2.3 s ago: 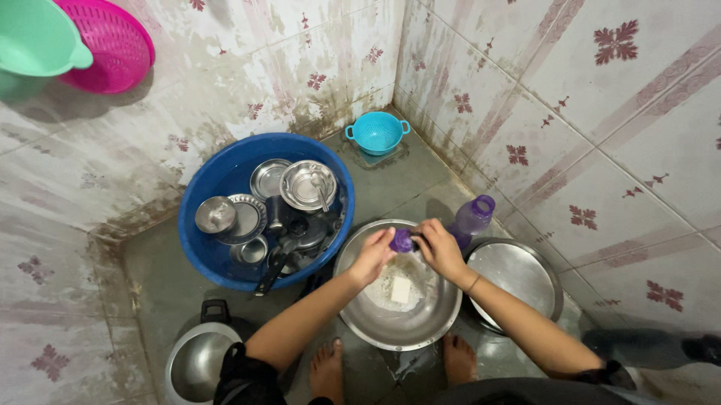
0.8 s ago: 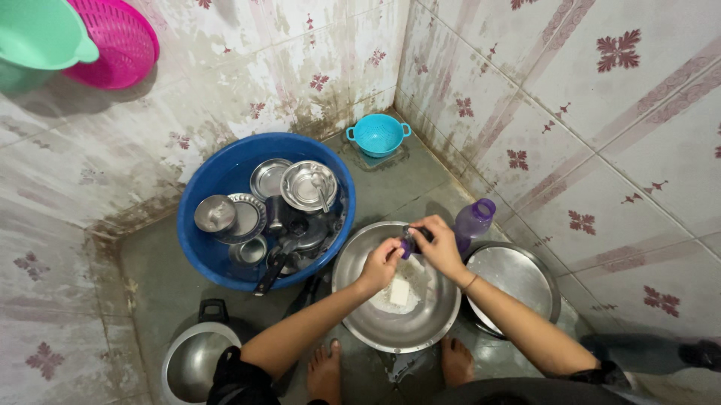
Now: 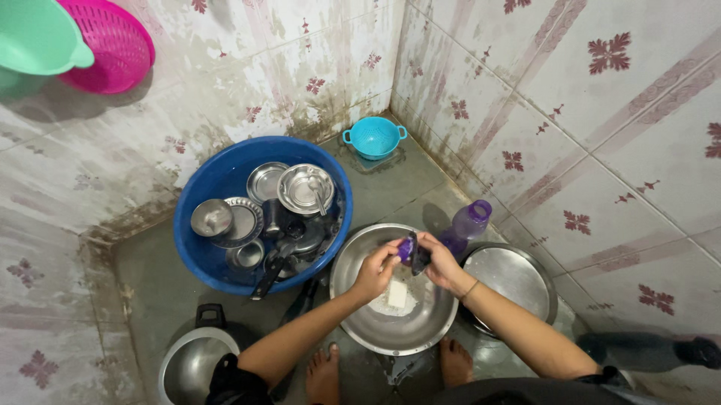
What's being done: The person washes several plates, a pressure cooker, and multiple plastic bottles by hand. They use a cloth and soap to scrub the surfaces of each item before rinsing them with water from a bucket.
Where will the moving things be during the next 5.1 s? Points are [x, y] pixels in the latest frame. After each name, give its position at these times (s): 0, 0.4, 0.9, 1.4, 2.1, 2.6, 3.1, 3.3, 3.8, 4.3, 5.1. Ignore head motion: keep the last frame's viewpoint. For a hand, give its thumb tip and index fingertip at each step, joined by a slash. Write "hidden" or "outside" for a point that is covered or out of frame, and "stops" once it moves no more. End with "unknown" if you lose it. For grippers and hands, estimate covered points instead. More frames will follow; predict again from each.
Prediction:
purple bottle cap: [406, 249] [397, 253] [394, 257] [386, 260] [362, 289] [378, 290] [378, 261] [370, 245] [336, 218] [322, 236] [322, 236]
dark scrubbing cloth: [419, 259] [412, 263] [411, 263] [401, 264] [391, 272] [384, 277] [385, 255] [381, 250] [400, 255] [396, 248] [395, 260]
left hand: [398, 260]/[400, 254] [403, 265]/[398, 250] [401, 267]/[398, 252] [390, 267]/[391, 256] [370, 291]/[362, 285] [386, 281]/[389, 280] [377, 248]/[380, 249] [371, 239]/[371, 239] [340, 220]/[334, 209] [386, 254]/[386, 249] [396, 253]/[397, 237]
right hand: [418, 238]/[412, 240] [408, 242]/[405, 242] [405, 243]/[396, 237] [395, 252]/[387, 250] [421, 264]/[418, 251] [383, 278]/[381, 272] [386, 258]/[381, 251] [386, 252]/[378, 245] [400, 255]/[398, 249] [397, 246]/[391, 237] [396, 268]/[393, 250]

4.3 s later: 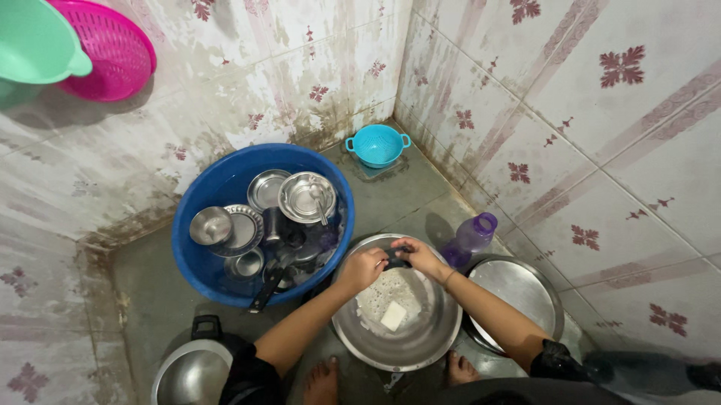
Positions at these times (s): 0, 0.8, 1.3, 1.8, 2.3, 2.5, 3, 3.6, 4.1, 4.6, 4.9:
dark scrubbing cloth: [395, 258] [395, 270] [402, 271] [409, 271] [414, 268] [416, 267] [420, 264] [406, 280] [383, 233] [442, 289] [441, 284]
purple plastic bottle: [470, 240] [470, 240] [476, 243] [358, 278] [376, 275] [377, 281] [376, 273] [381, 277] [368, 272] [396, 289] [404, 306]
left hand: [386, 264]/[386, 259] [396, 263]/[397, 247] [489, 222]/[478, 218] [321, 241]/[316, 250] [335, 242]/[338, 245] [346, 243]/[349, 246] [337, 235]/[334, 244] [403, 266]/[384, 235] [381, 275]/[356, 234] [402, 293]/[389, 265] [411, 310]/[400, 281]
right hand: [396, 256]/[390, 246] [395, 278]/[393, 259] [388, 285]/[393, 260] [412, 261]/[404, 257] [372, 263]/[376, 252] [369, 252]/[369, 249] [428, 259]/[417, 259] [404, 278]/[417, 263] [379, 246]/[373, 223] [440, 283]/[443, 277] [433, 282]/[432, 275]

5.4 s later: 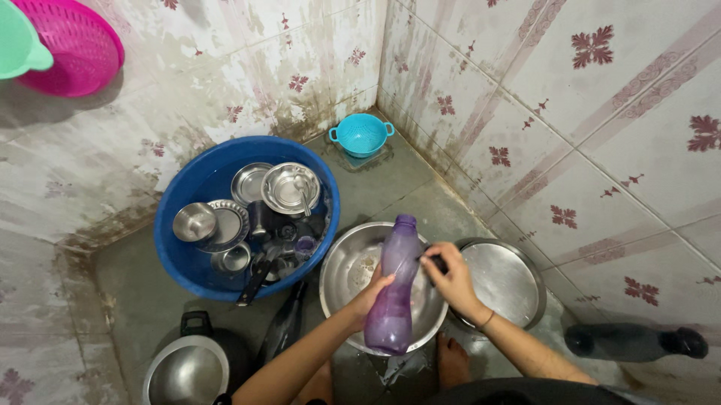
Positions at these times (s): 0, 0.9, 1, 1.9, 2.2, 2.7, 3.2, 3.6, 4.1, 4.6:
dark scrubbing cloth: [436, 266] [425, 272] [428, 272] [402, 293] [397, 300] [415, 288] [409, 300] [418, 281] [405, 296] [408, 286]
left hand: [395, 275]/[391, 256] [385, 276]/[395, 274] [387, 278]/[391, 266] [390, 283]/[381, 262] stops
right hand: [422, 263]/[426, 256] [419, 266]/[422, 258] [421, 265]/[426, 259] [411, 305]/[399, 290] [405, 315]/[393, 300] [421, 303]/[407, 288] [416, 312]/[405, 299] [419, 297]/[408, 286] [414, 309]/[402, 295] [411, 300]/[402, 286]

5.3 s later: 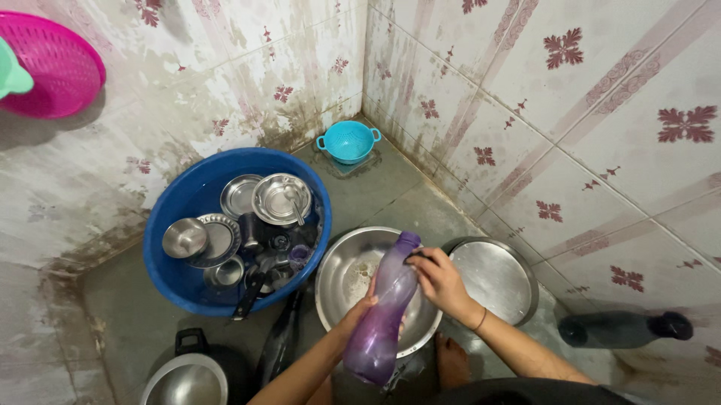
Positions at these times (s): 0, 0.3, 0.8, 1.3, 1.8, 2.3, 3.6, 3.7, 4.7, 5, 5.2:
dark scrubbing cloth: [419, 261] [406, 282] [401, 297] [406, 277] [417, 255] [437, 250] [383, 326] [385, 326] [421, 252] [419, 252] [413, 258]
purple plastic bottle: [384, 308] [383, 304] [380, 303] [397, 312] [397, 316] [392, 297] [360, 262] [364, 264] [381, 296] [381, 305] [377, 317]
left hand: [376, 297]/[379, 269] [375, 293]/[395, 287] [374, 296]/[366, 265] [403, 332]/[386, 273] [402, 341]/[387, 288] [393, 324]/[375, 268] [358, 251]/[375, 257] [359, 255]/[374, 256] [379, 322]/[371, 273] [382, 331]/[376, 278] [382, 342]/[374, 287]
right hand: [418, 273]/[410, 262] [412, 289]/[403, 279] [405, 307]/[397, 299] [402, 281]/[398, 275] [417, 246]/[415, 248] [442, 229]/[427, 240] [375, 335]/[366, 299] [373, 328]/[360, 295] [416, 241]/[408, 255] [413, 245]/[402, 247] [406, 252]/[398, 254]

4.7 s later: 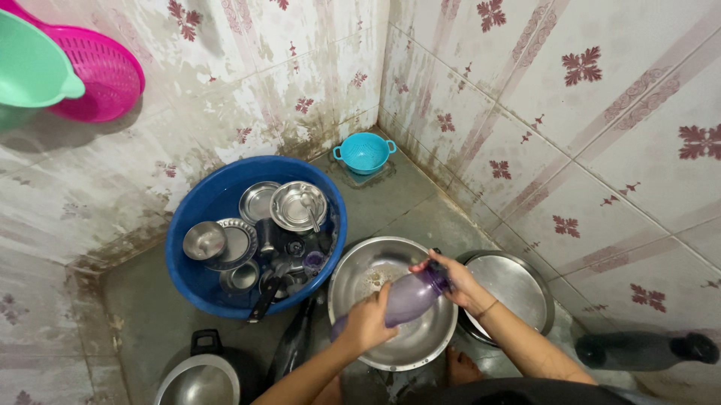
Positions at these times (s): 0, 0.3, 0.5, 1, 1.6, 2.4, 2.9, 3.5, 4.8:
dark scrubbing cloth: [437, 262] [435, 262] [429, 268] [431, 270] [422, 275] [405, 296] stops
purple plastic bottle: [395, 304] [396, 313] [391, 324] [381, 311] [379, 303] [338, 299] [358, 293] [385, 296] [360, 277]
left hand: [393, 330]/[387, 280] [396, 339]/[391, 285] [396, 350]/[388, 294] [390, 339]/[387, 286] [387, 324]/[385, 273] [349, 318]/[321, 272] [360, 320]/[342, 267] [391, 322]/[374, 268] [373, 300]/[358, 252]
right hand: [432, 251]/[423, 264] [429, 254]/[418, 256] [422, 261]/[413, 263] [427, 264]/[422, 274] [414, 271]/[415, 265] [400, 258]/[391, 257] [383, 223]/[381, 239] [401, 273]/[404, 255] [402, 279]/[388, 292]

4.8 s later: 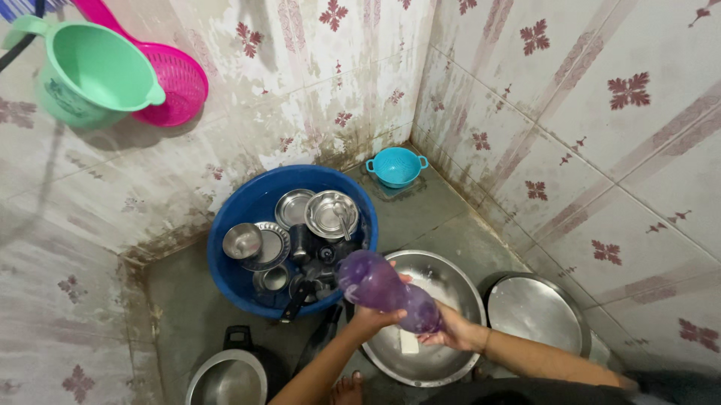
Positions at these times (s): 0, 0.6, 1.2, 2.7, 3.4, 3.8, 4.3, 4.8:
purple plastic bottle: [390, 292] [386, 306] [389, 342] [293, 248] [306, 253] stops
dark green plastic bottle: [693, 402] [693, 402] [693, 402] [693, 402] [693, 402] [693, 402] outside outside
left hand: [405, 316]/[392, 267] [398, 316]/[386, 286] [409, 344]/[408, 303] [313, 235]/[310, 227] [392, 333]/[382, 334] [387, 344]/[379, 345] [370, 356]/[370, 354] [373, 351]/[373, 350]
right hand: [431, 299]/[415, 311] [403, 344]/[403, 355] [407, 300]/[403, 288] [505, 343]/[512, 346] [508, 367]/[503, 360] [516, 360]/[506, 339] [710, 393]/[713, 379] [660, 385]/[669, 373]

